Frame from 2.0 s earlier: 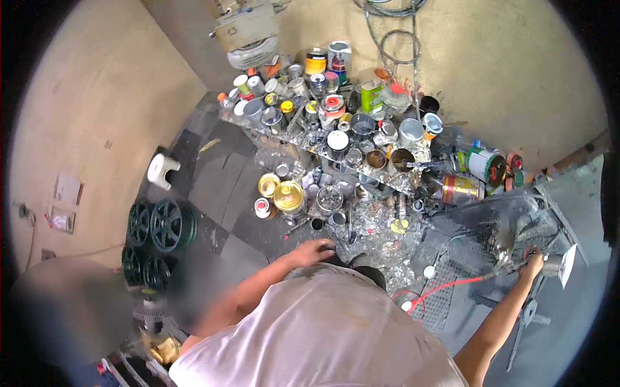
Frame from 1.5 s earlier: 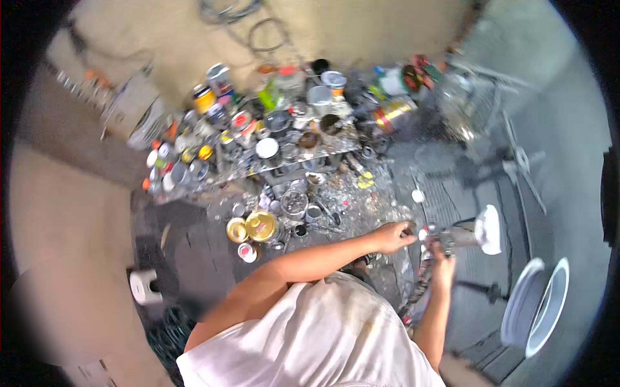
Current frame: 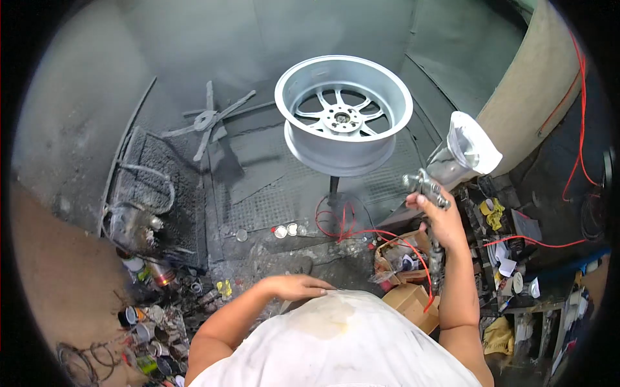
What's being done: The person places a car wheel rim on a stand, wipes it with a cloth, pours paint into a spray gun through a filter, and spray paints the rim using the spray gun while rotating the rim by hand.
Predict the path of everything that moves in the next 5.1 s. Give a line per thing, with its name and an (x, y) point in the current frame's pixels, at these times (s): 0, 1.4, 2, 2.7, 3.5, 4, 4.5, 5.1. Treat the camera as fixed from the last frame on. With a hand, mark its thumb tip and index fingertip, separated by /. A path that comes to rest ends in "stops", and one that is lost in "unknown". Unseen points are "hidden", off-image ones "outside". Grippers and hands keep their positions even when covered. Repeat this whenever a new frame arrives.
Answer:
metal spray gun with paint cup and paper filter: (441, 176) (405, 194) (424, 206) (414, 216) (414, 216) (411, 207) (430, 207) (420, 209)
left hand: (325, 294)/(331, 290) (308, 212)/(314, 212) (327, 159)/(328, 133) (322, 156)/(324, 133) (286, 124)/(289, 109) (313, 146)/(313, 125) (307, 143)/(309, 125) (282, 118)/(283, 103)
right hand: (418, 196)/(417, 180) (386, 206)/(392, 197) (408, 221)/(411, 207) (397, 230)/(397, 217) (396, 232)/(400, 215) (392, 222)/(396, 209) (411, 217)/(420, 206) (403, 221)/(411, 208)

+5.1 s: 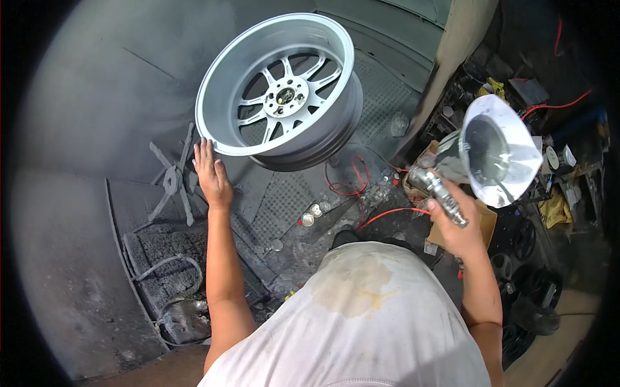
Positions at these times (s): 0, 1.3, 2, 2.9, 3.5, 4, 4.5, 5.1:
metal spray gun with paint cup and paper filter: (444, 176) (422, 189) (429, 221) (436, 209) (479, 151) (460, 159) (441, 188) (435, 195)
left hand: (222, 159)/(213, 140) (295, 181)/(287, 156) (414, 221)/(413, 223) (403, 243)/(398, 234) (306, 166)/(284, 137) (284, 155)/(266, 131) (271, 148)/(258, 127) (260, 147)/(255, 128)
right hand: (431, 204)/(432, 177) (408, 220)/(409, 193) (427, 244)/(428, 225) (431, 238)/(424, 214) (463, 177)/(460, 152) (448, 196)/(445, 165) (428, 223)/(421, 194) (426, 229)/(418, 201)

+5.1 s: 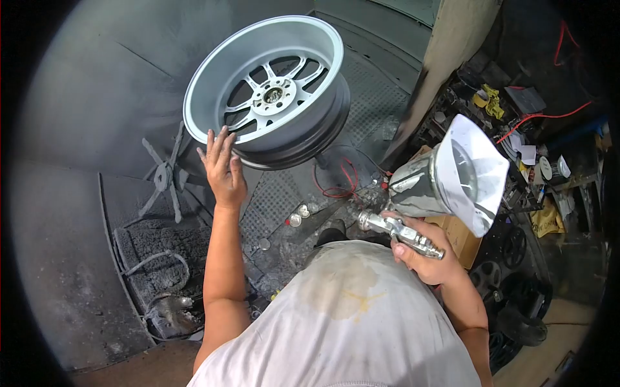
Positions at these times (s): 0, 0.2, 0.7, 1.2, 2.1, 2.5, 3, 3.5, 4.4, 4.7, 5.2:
metal spray gun with paint cup and paper filter: (409, 208) (436, 179) (406, 206) (403, 215) (422, 221) (455, 194) (324, 179) (308, 29) (334, 43) (309, 55) (352, 27)
silver car wheel rim: (271, 93) (271, 94) (273, 95) (270, 96) (267, 100) (267, 100) (267, 100) (268, 99) (276, 95) (274, 94) (289, 87)
left hand: (238, 153)/(234, 134) (215, 152)/(215, 134) (265, 160)/(246, 135) (236, 161)/(227, 139) (351, 281)/(357, 271) (350, 291)/(354, 276) (206, 171)/(221, 171) (208, 133)/(219, 133) (255, 169)/(264, 167) (248, 168)/(253, 162) (280, 160)/(279, 155)
right hand: (397, 242)/(391, 213) (421, 212)/(426, 180) (395, 236)/(392, 207) (390, 248)/(385, 222) (415, 256)/(409, 229) (440, 223)/(440, 198) (325, 231)/(315, 190) (299, 58)/(314, 45) (329, 71)/(336, 58) (304, 83)/(309, 69) (349, 48)/(352, 42)

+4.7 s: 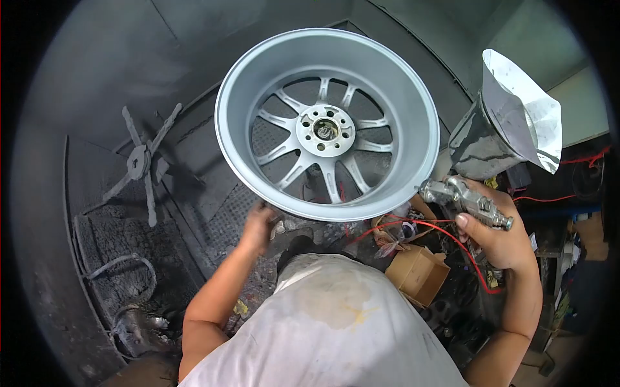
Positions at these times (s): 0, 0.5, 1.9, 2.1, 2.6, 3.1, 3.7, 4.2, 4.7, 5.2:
metal spray gun with paint cup and paper filter: (467, 182) (481, 141) (452, 167) (447, 171) (409, 158) (410, 161) (397, 180) (411, 173) (399, 164) (399, 156)
silver car wheel rim: (325, 129) (345, 126) (325, 126) stops
left hand: (274, 209)/(276, 198) (320, 213)/(314, 202) (299, 207)/(301, 202) (299, 208)/(301, 202) (265, 197)/(265, 187) (283, 216)/(281, 201) (324, 248)/(324, 241) (268, 210)/(268, 195) (313, 233)/(311, 219) (265, 198)/(261, 184)
right hand: (460, 220)/(452, 187) (475, 168)/(468, 148) (448, 207)/(440, 171) (443, 214)/(432, 174) (401, 204)/(401, 164) (401, 209)/(399, 166) (378, 241)/(383, 177) (396, 225)/(396, 175) (387, 225)/(378, 172) (392, 200)/(389, 163)

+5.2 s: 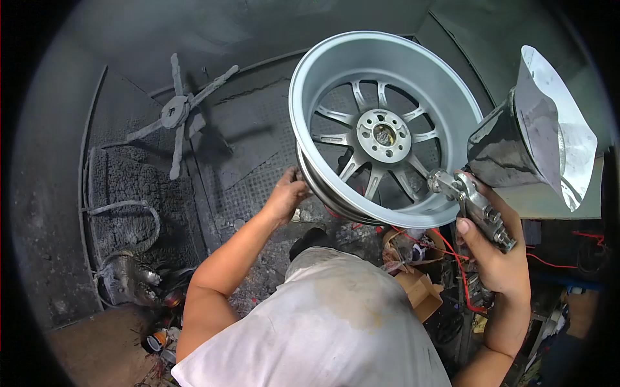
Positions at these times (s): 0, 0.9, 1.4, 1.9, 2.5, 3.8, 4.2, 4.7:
metal spray gun with paint cup and paper filter: (477, 186) (473, 183) (471, 186) (471, 191) (506, 200) (530, 209) (527, 200) (510, 215)
left hand: (309, 183)/(307, 169) (311, 193)/(310, 178) (343, 246)/(346, 234) (324, 211)/(325, 200) (298, 166)/(305, 166) (329, 222)/(334, 213) (301, 170)/(309, 170) (331, 215)/(333, 201)
right hand: (462, 225)/(462, 189) (456, 224)/(458, 183) (451, 230)/(454, 181) (459, 234)/(450, 192) (494, 224)/(490, 188) (524, 235)/(514, 197) (513, 220)/(511, 191) (500, 234)/(497, 204)

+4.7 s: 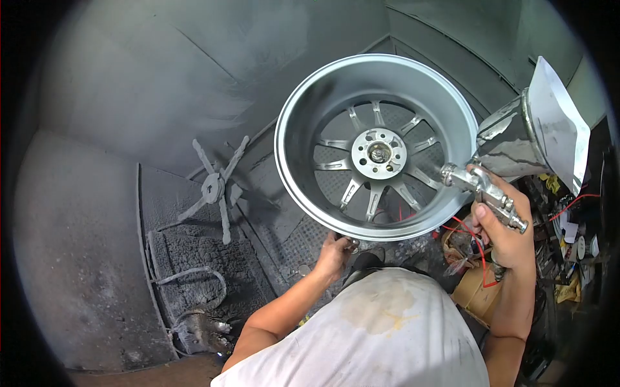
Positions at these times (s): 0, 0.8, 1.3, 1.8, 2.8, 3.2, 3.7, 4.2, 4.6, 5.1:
metal spray gun with paint cup and paper filter: (486, 180) (496, 173) (506, 158) (488, 174) (488, 173) (506, 154) (494, 163) (490, 184) (427, 181) (544, 72)
left hand: (351, 239)/(351, 226) (322, 221)/(326, 206) (356, 245)/(353, 226) (344, 236)/(348, 225) (372, 261)/(376, 246) (345, 241)/(347, 231) (319, 210)/(325, 207) (340, 231)/(339, 221) (367, 260)/(365, 242) (324, 220)/(325, 211)
right hand: (476, 206)/(471, 175) (487, 208)/(482, 171) (499, 183)/(493, 149) (479, 204)/(474, 171) (484, 212)/(472, 169) (498, 179)/(493, 145) (484, 198)/(479, 162) (478, 222)/(475, 183) (425, 241)/(411, 183) (546, 110)/(538, 79)

